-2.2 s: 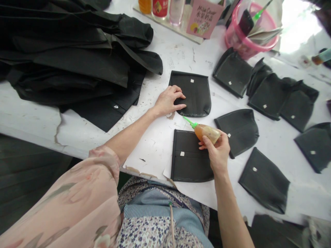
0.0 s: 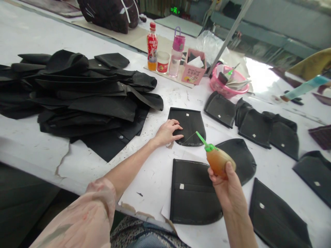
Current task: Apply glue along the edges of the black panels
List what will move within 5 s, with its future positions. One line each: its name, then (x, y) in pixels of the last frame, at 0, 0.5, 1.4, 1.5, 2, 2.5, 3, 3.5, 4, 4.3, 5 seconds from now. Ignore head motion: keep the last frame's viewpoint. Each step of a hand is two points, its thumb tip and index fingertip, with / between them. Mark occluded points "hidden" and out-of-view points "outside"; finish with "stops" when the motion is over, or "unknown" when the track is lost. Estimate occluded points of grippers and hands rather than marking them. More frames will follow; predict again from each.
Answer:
amber glue bottle with green nozzle: (219, 160) (215, 159) (213, 157) (211, 157) (207, 157) (207, 155) (207, 155) (220, 153) (208, 154) (205, 154) (206, 151)
black rounded panel with white sticker: (187, 127) (187, 127) (187, 124) (186, 123) (187, 123) (186, 121) (186, 121) (185, 119) (184, 119) stops
right hand: (226, 160)/(218, 155) (219, 159)/(214, 156) (215, 159)/(214, 157) (212, 158)/(213, 157) (203, 159)/(213, 152) (204, 156)/(213, 149) (203, 155)/(212, 149) (220, 153)/(222, 153) (204, 153)/(215, 150) (202, 153)/(212, 149) (203, 150)/(213, 147)

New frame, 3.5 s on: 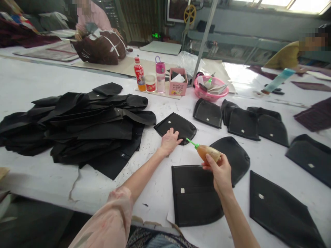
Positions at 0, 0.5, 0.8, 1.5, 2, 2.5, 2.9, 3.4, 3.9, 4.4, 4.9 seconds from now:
amber glue bottle with green nozzle: (208, 154) (199, 156) (196, 156) (197, 154) (199, 153) (199, 154) (201, 154) (198, 154) (196, 154) (199, 153) (194, 152)
right hand: (206, 154)/(211, 153) (195, 156)/(205, 152) (192, 156)/(202, 151) (193, 153)/(203, 149) (193, 153)/(204, 150) (195, 153)/(205, 150) (196, 152)/(207, 150) (193, 154)/(205, 152) (192, 153)/(202, 151) (194, 152)/(205, 150) (189, 152)/(200, 150)

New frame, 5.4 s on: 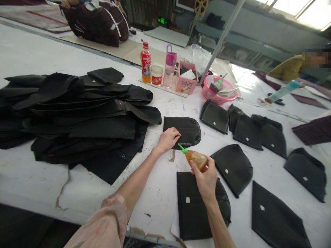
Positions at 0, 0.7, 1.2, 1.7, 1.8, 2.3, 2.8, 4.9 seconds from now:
amber glue bottle with green nozzle: (195, 159) (184, 157) (200, 163) (285, 225) (291, 247) outside outside outside
black rounded panel with white sticker: (233, 168) (233, 168) (233, 168) (233, 168) (233, 168) (233, 168) (236, 170) (274, 170)
left hand: (179, 136)/(181, 137) (175, 125)/(178, 130) (176, 126)/(178, 130) (178, 131)/(178, 132) (180, 133)/(179, 134) (209, 162)/(201, 157) (233, 178)/(213, 169) (257, 164)/(262, 162)
right hand: (192, 160)/(201, 155) (180, 159)/(189, 152) (206, 161)/(199, 158) (307, 237)/(263, 205) outside/(273, 226) outside outside outside

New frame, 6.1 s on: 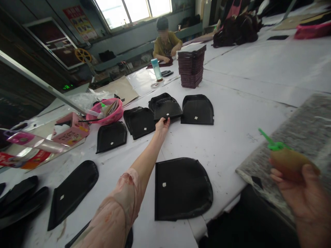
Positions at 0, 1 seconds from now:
left hand: (161, 114)/(162, 115) (164, 141)/(163, 137)

